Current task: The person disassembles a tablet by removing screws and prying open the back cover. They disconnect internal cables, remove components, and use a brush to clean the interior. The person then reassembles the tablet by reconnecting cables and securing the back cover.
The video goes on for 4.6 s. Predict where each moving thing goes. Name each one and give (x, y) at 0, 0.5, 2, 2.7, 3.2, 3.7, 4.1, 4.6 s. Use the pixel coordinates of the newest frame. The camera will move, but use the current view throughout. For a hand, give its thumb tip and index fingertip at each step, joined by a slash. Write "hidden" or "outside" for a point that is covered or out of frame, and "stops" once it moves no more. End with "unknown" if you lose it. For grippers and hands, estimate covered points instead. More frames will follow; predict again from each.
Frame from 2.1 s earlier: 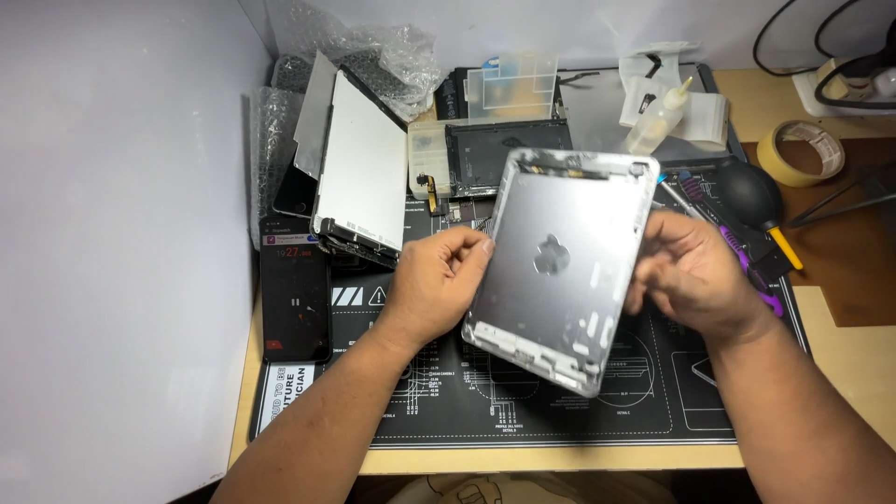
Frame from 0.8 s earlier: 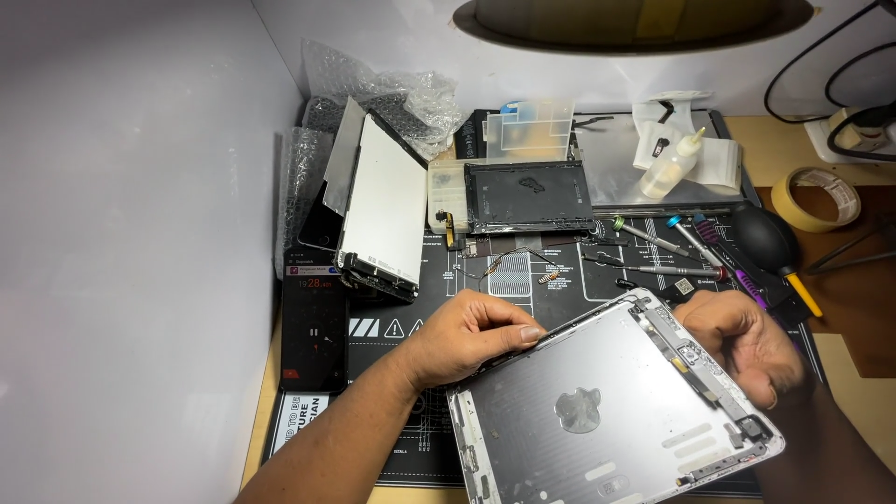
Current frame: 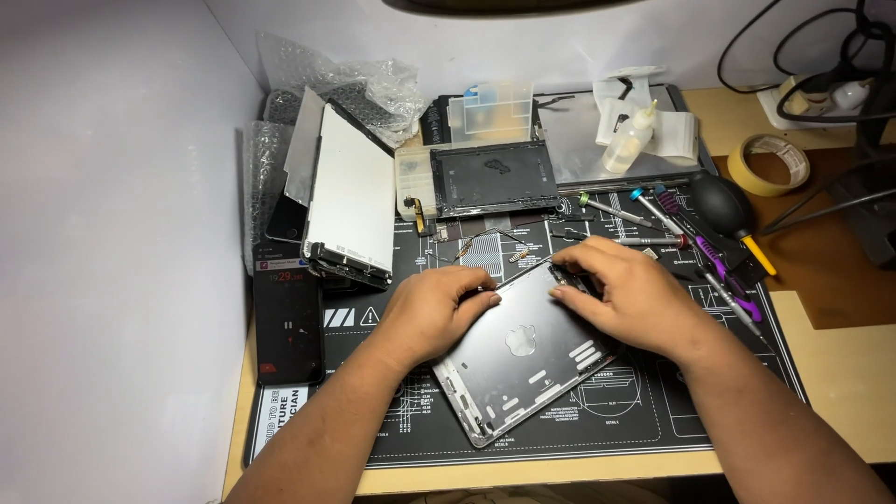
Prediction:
silver tablet back cover: (526, 347) (521, 358) (511, 346) (511, 345) (511, 354) (536, 381) stops
black rubber air blower with yellow nozzle: (722, 206) (722, 206) (642, 269) (629, 270) (650, 294) (610, 380) (620, 394) (618, 391)
left hand: (491, 295)/(494, 291) (493, 299)/(499, 294) (492, 287)/(490, 283) (489, 287)/(492, 283) (491, 295)/(494, 295) (517, 324)/(505, 314) stops
right hand: (564, 298)/(558, 266) (630, 238)/(608, 225) (676, 309)/(648, 237) (594, 262)/(624, 284) (652, 356)/(698, 280) (603, 378)/(599, 354) (598, 405)/(617, 363) (599, 376)/(603, 350)

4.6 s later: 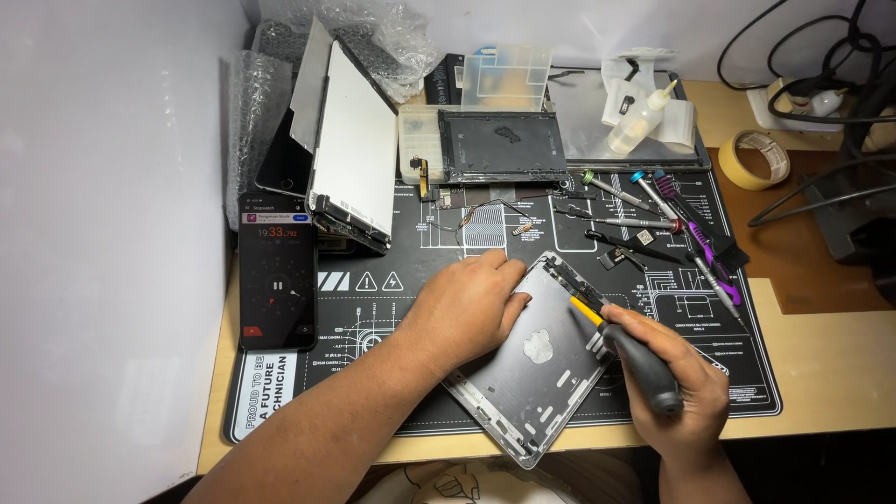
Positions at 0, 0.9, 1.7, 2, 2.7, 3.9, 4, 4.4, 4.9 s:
black rubber air blower with yellow nozzle: (638, 363) (628, 357) (623, 354) (623, 349) (641, 345) (629, 351) (627, 349) (624, 357) (692, 348)
left hand: (524, 296)/(508, 288) (518, 292)/(503, 291) (509, 290)/(507, 253) (522, 296)/(515, 251) (518, 315)/(547, 271) (510, 299)/(520, 312) (518, 303)/(523, 307) (524, 287)/(506, 266) (485, 287)/(486, 282)
right hand: (613, 349)/(622, 323) (605, 351)/(624, 316) (625, 355)/(628, 332) (604, 347)/(628, 315) (619, 338)/(650, 310) (633, 344)/(637, 319) (613, 349)/(637, 317) (621, 356)/(627, 332) (686, 354)/(712, 320)

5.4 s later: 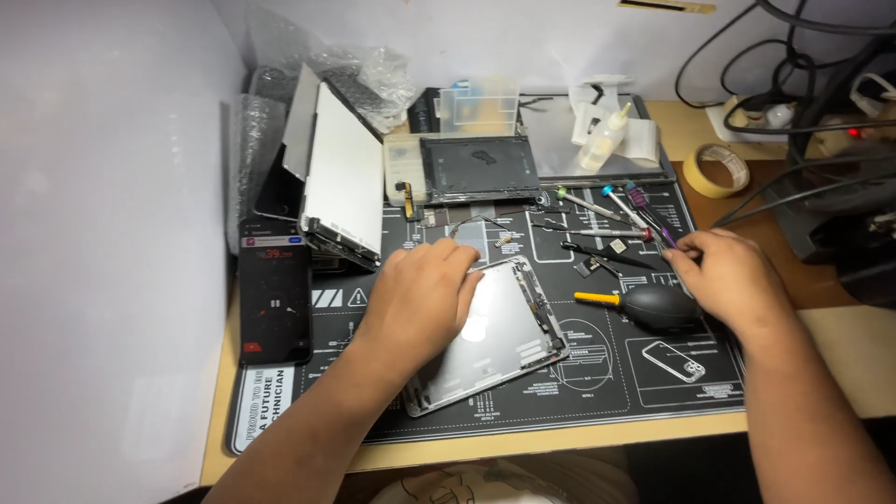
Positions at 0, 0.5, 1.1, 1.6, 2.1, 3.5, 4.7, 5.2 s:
silver tablet back cover: (479, 333) (470, 330) (467, 371) (471, 375) (471, 368) (474, 368) (474, 374) (476, 379)
purple and black toothbrush: (666, 238) (692, 229) (534, 335) (544, 348) (581, 352) (580, 318) (608, 326) (608, 326)
left hand: (476, 273)/(471, 266) (467, 392)/(475, 404) (505, 452)/(455, 412) (501, 374)/(433, 392) (496, 370)/(434, 393) (519, 397)/(444, 406) (517, 387)/(441, 389) (507, 389)/(447, 388)
right hand: (670, 254)/(680, 253) (696, 255)/(706, 251) (559, 349)/(535, 322) (589, 363)/(538, 337) (644, 374)/(579, 342) (546, 357)/(552, 342) (522, 339)/(534, 348) (488, 269)/(493, 294)

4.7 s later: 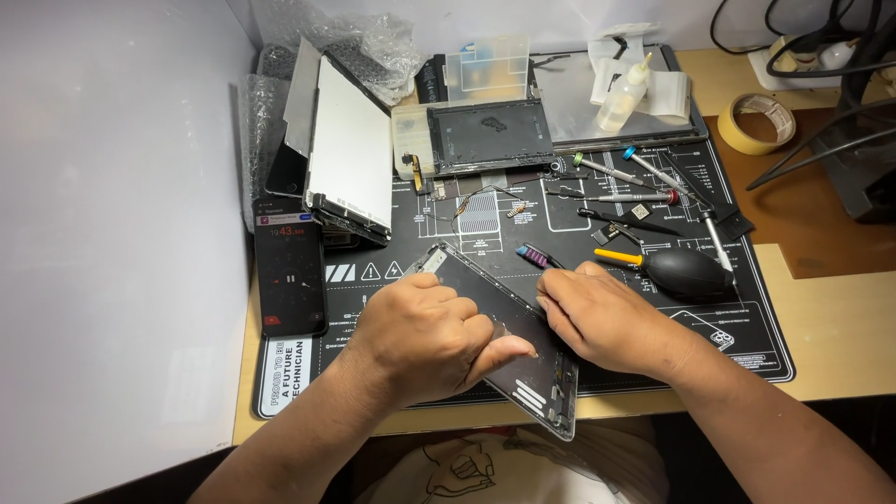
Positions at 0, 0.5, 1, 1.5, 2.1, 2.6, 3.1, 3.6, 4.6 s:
silver tablet back cover: (487, 336) (489, 342) (493, 347) (508, 338) (513, 319) (513, 319) (513, 319) (513, 319) (490, 302)
purple and black toothbrush: (566, 277) (566, 277) (566, 277) (566, 277) (566, 277) (566, 277) (620, 276) (609, 276) (653, 255)
left hand: (530, 348)/(453, 350) (518, 350)/(461, 351) (512, 358)/(446, 366) (539, 377)/(475, 384) (554, 407)/(551, 350) (519, 386)/(529, 371) (415, 340)/(397, 343) unknown
right hand: (541, 304)/(554, 313) (503, 233)/(509, 258) (467, 98)/(469, 117) (615, 149)/(632, 215) (562, 414)/(562, 410) (530, 402)/(575, 387) (622, 299)/(641, 291) (624, 289)/(632, 287) (678, 282)/(662, 246)

